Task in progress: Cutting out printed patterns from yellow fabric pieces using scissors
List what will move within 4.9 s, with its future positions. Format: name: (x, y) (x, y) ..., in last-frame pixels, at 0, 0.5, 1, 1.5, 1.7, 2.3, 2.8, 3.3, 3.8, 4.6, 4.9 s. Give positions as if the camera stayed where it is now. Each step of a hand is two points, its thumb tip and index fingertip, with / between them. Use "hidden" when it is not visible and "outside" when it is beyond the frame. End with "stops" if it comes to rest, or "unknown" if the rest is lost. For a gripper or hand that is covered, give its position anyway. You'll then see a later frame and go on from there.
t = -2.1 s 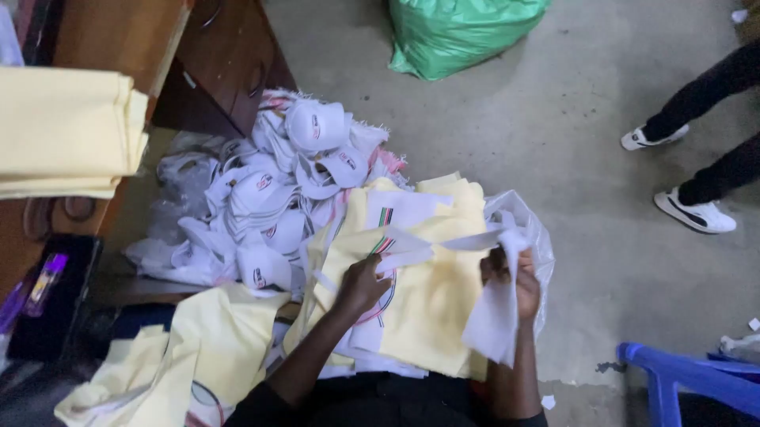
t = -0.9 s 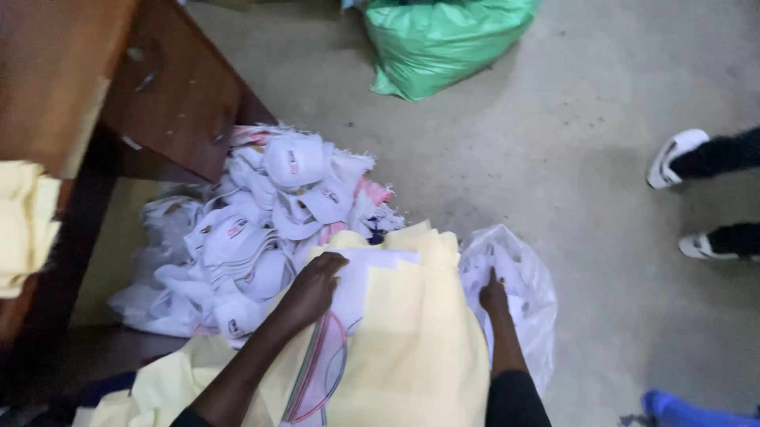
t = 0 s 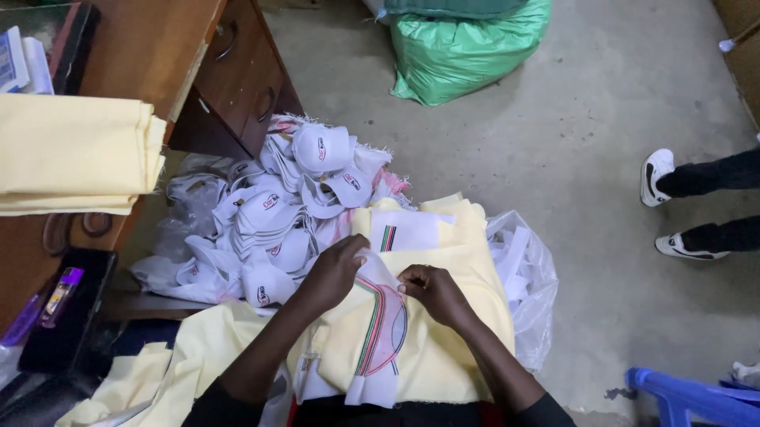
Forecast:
embroidered yellow fabric piece: (398, 330) (399, 335) (395, 340) (407, 346) (416, 354) (442, 365) (446, 358) (421, 334) (428, 345) (422, 366) (424, 365)
left hand: (363, 259)/(369, 253) (388, 285)/(390, 288) (396, 292)/(388, 298) (387, 298)/(389, 299) (396, 306)/(402, 306) (405, 358)/(396, 348) (342, 340)/(334, 339) (363, 265)/(366, 250) (384, 276)/(383, 282) (384, 312)/(384, 315) (383, 313)/(381, 313)
right hand: (400, 291)/(399, 287) (401, 288)/(403, 283) (402, 284)/(401, 282) (411, 290)/(411, 272) (408, 327)/(402, 317) (412, 350)/(425, 352) (431, 333)/(455, 337) (406, 311)/(398, 311) (394, 282)/(391, 289) (402, 312)/(389, 315) (396, 318)/(390, 313)

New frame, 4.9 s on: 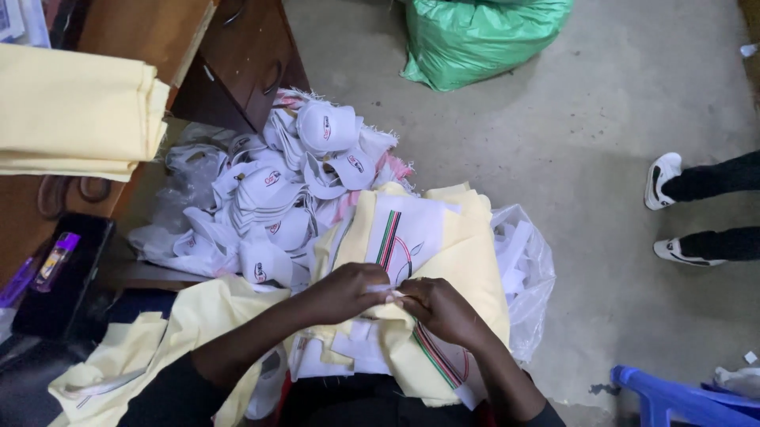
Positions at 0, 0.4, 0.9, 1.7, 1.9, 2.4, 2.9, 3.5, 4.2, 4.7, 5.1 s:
black-handled scissors: (71, 192) (71, 192) (71, 192) (71, 192) (75, 190) (5, 204) outside (333, 331) (358, 303) (412, 307) (419, 341)
embroidered yellow fabric piece: (425, 350) (414, 342) (393, 326) (391, 317) (387, 322) (395, 321) (401, 330) (404, 329) (404, 324) (421, 316) (421, 317)
left hand: (387, 296)/(385, 296) (385, 280)/(386, 283) (374, 281)/(383, 271) (73, 186)/(63, 184) (105, 190)/(73, 190) (6, 210)/outside outside (322, 365)/(305, 373) (340, 329)/(337, 338) (382, 350)/(373, 355) (351, 346)/(368, 328)
right hand: (399, 302)/(393, 297) (402, 280)/(394, 291) (395, 271)/(389, 279) (397, 275)/(396, 277) (394, 270)/(391, 276) (383, 278)/(377, 275) (384, 280)/(382, 279) (396, 266)/(392, 275) (394, 270)/(390, 281) (506, 329)/(529, 350) (517, 357)/(496, 348)

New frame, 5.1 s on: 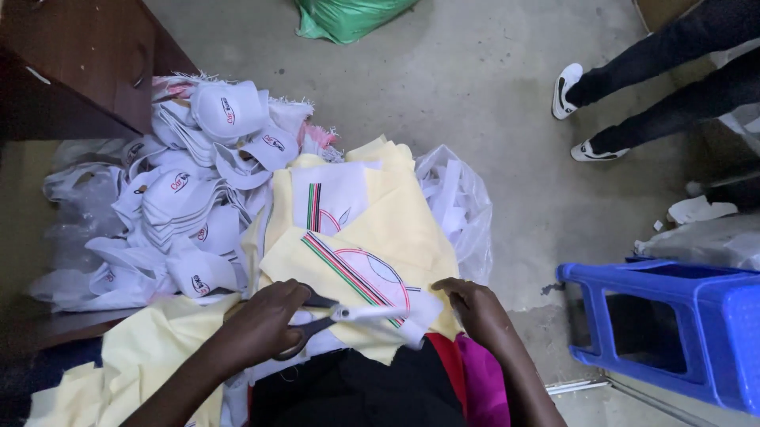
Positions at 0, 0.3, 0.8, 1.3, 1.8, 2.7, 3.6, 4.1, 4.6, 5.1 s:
black-handled scissors: (332, 314) (308, 345) (321, 349) stops
embroidered yellow fabric piece: (356, 282) (348, 283) (353, 255) (360, 301) (354, 298) (343, 291) (360, 273) (350, 339) (362, 344) (385, 343)
left hand: (291, 333)/(305, 309) (316, 374)/(310, 337) (360, 267)/(371, 250) (388, 268)/(391, 261) (368, 256)/(368, 262) (372, 238)/(373, 239) (349, 268)/(342, 271) (343, 281)/(361, 288) (346, 303)/(363, 295) (356, 310)/(346, 312)
right hand: (453, 293)/(434, 290) (415, 283)/(428, 297) (397, 253)/(394, 250) (399, 261)/(397, 256) (377, 275)/(386, 258) (369, 247)/(373, 233) (363, 273)/(375, 279) (360, 302)/(395, 299) (359, 308)/(365, 311) (396, 307)/(388, 313)

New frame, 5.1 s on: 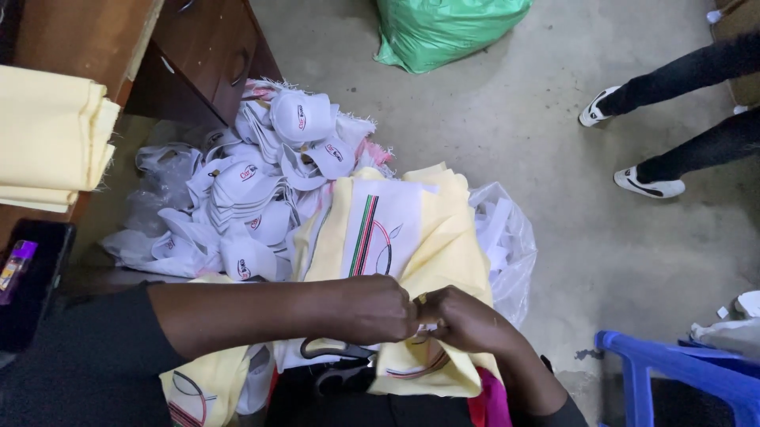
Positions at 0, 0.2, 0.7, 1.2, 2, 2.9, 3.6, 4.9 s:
embroidered yellow fabric piece: (422, 362) (431, 358) (411, 347) (405, 362) (411, 315) (492, 279) (235, 306) (152, 358)
embroidered yellow fabric piece: (401, 243) (401, 243) (401, 243) (401, 243) (401, 243) (401, 243) (401, 243) (366, 261)
small white backing scrap: hidden hidden hidden (386, 325) (325, 270) (480, 242) (489, 243) hidden
left hand: (400, 323)/(389, 322) (398, 332)/(399, 328) (390, 325)/(382, 318) (381, 339)/(371, 329) (339, 271)/(333, 270) (458, 290)/(462, 232) (188, 328)/(201, 313) (394, 268)/(370, 240)
right hand: (438, 329)/(430, 333) (409, 340)/(402, 339) (394, 318)/(427, 318) (384, 331)/(381, 330) (443, 266)/(438, 276) (486, 238)/(480, 234) (494, 238)/(488, 254) (416, 257)/(412, 252)

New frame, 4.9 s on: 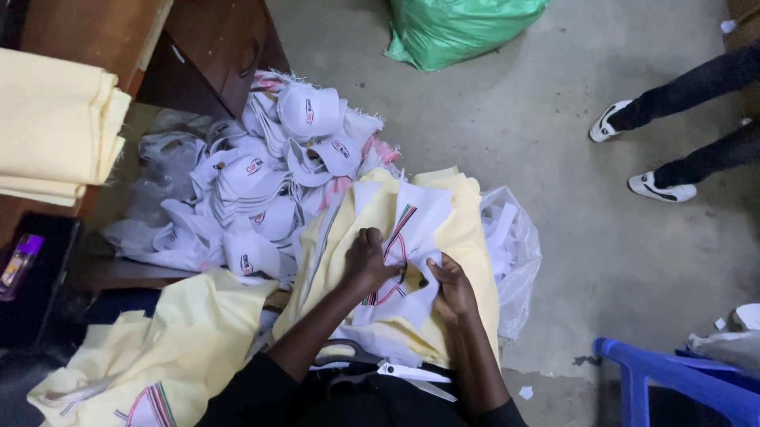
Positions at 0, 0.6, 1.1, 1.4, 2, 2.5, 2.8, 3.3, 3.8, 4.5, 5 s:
embroidered yellow fabric piece: (398, 273) (397, 275) (408, 266) (413, 260) (409, 269) (410, 267) (403, 272) (409, 271) (407, 257) (415, 282) (424, 289)
white backing scrap: (422, 291) (497, 254) (501, 209) hidden hidden hidden hidden hidden hidden hidden hidden
long white backing strip: hidden hidden hidden (365, 235) (374, 257) (380, 175) (376, 175) (420, 169) (319, 150) (325, 228) (413, 232)
left hand: (404, 271)/(380, 243) (361, 230)/(354, 237) (368, 236)/(362, 237) (372, 236)/(366, 239) (341, 273)/(354, 250) (366, 194)/(365, 191) (390, 199)/(388, 197) (416, 208)/(406, 205) (345, 177)/(327, 159) (324, 235)/(332, 221) (386, 262)/(386, 246)
right hand: (427, 261)/(422, 255) (480, 255)/(485, 247) (499, 217)/(494, 215) (377, 271)/(377, 238) (405, 277)/(397, 265) (405, 216)/(413, 190) (389, 196)/(386, 187) (412, 190)/(409, 185) (444, 262)/(445, 255) (390, 255)/(382, 241) (395, 255)/(390, 251)

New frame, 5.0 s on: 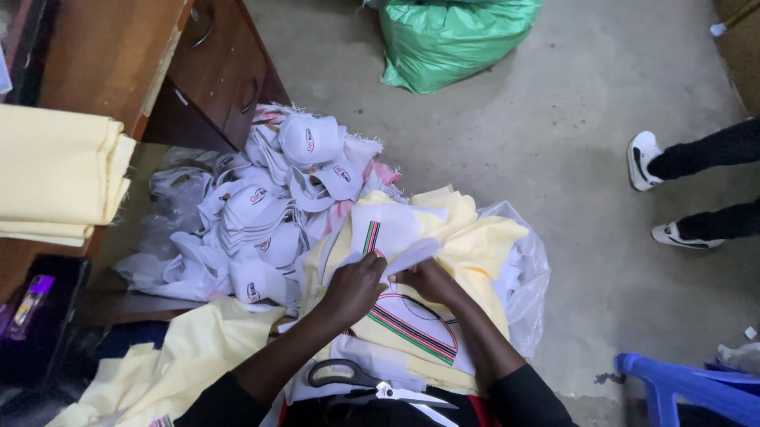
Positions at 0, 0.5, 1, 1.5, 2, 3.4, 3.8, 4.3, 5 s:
long white backing strip: (410, 256) (418, 318) (418, 295) (382, 330) (402, 308) (313, 283) (348, 290) (338, 312) (356, 300)
left hand: (383, 287)/(383, 270) (384, 302)/(381, 308) (377, 299)/(384, 302) (358, 302)/(367, 303) (366, 307)/(375, 295) (326, 292)/(333, 279) (323, 300)/(329, 285) (332, 338)/(323, 333) (330, 321)/(329, 319)
right hand: (393, 279)/(388, 276) (395, 273)/(388, 275) (385, 290)/(386, 275) (385, 283)/(383, 277) (378, 290)/(385, 279) (354, 305)/(361, 282) (330, 310)/(329, 295) (330, 318)/(336, 314) (330, 324)/(343, 321)

